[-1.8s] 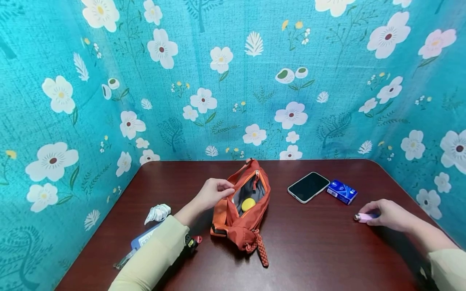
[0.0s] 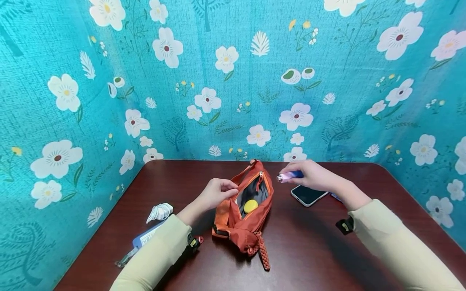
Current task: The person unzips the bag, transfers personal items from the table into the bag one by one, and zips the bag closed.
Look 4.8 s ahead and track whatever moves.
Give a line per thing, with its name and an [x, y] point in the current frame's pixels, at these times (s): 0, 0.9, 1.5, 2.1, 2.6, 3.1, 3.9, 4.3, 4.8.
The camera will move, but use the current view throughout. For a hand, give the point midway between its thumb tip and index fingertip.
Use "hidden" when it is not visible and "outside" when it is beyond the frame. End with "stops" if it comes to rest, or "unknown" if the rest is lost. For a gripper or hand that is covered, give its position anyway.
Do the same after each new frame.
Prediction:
pink and blue lighter: [291, 175] [260, 184] [255, 196] [253, 203] [253, 203] [252, 203] [244, 199] stops
blue tissue pack: [336, 196] [336, 196] [336, 196] [336, 196] [336, 196] [336, 196] [336, 196] [336, 196] [347, 198]
right hand: [288, 179] [259, 188] [253, 200] [254, 206] [254, 204] [261, 197] [299, 194] [321, 192] [336, 192]

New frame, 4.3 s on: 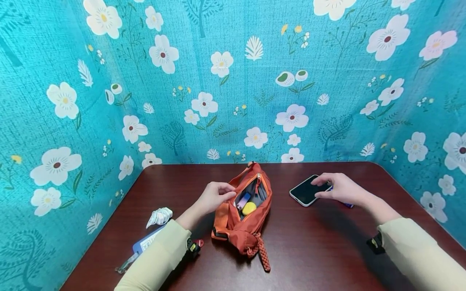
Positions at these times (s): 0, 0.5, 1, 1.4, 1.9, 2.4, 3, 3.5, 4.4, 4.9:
blue tissue pack: [348, 205] [341, 194] [342, 193] [341, 193] [341, 194] [338, 190] [318, 181] [299, 179] [274, 181] [268, 185]
right hand: [318, 191] [334, 191] [339, 193] [340, 194] [342, 194] [339, 190] [320, 181] [300, 180] [274, 182] [268, 185]

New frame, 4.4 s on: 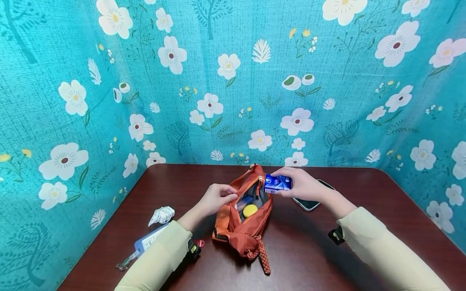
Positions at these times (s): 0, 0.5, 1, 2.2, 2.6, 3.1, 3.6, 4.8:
blue tissue pack: [278, 184] [272, 187] [266, 191] [261, 198] [255, 198] [250, 199] stops
right hand: [277, 185] [271, 188] [265, 193] [267, 196] [264, 197] [258, 198] [259, 200] [278, 193]

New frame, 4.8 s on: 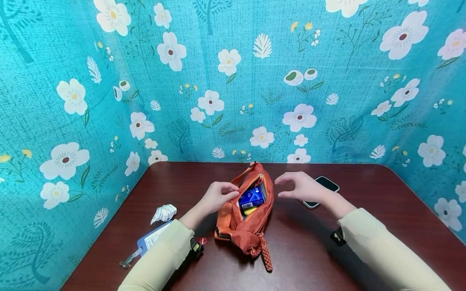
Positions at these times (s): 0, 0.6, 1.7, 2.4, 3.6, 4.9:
smartphone in pale case: [319, 191] [319, 191] [313, 192] [314, 192] [311, 194] [318, 200]
right hand: [280, 191] [304, 188] [313, 191] [313, 197] [314, 196] [312, 200]

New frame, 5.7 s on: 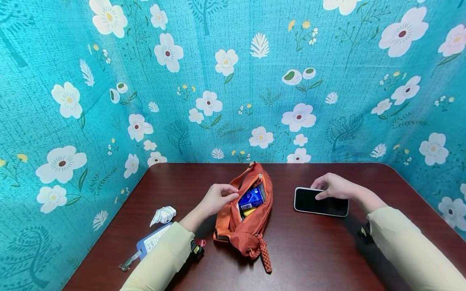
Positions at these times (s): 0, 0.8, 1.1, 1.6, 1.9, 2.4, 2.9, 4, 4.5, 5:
smartphone in pale case: [321, 202] [303, 195] [292, 190] [275, 185] [261, 193] [254, 199] [250, 201] stops
right hand: [317, 197] [304, 192] [295, 188] [280, 184] [272, 187] [263, 193] [258, 195] stops

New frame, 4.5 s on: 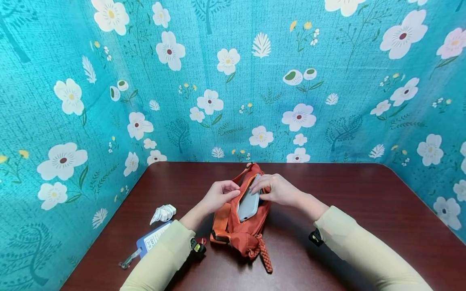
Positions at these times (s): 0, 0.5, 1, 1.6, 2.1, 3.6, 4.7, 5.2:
right hand: [258, 196] [257, 195] [258, 192] [257, 198] [259, 195] [262, 182] [262, 180] [263, 174]

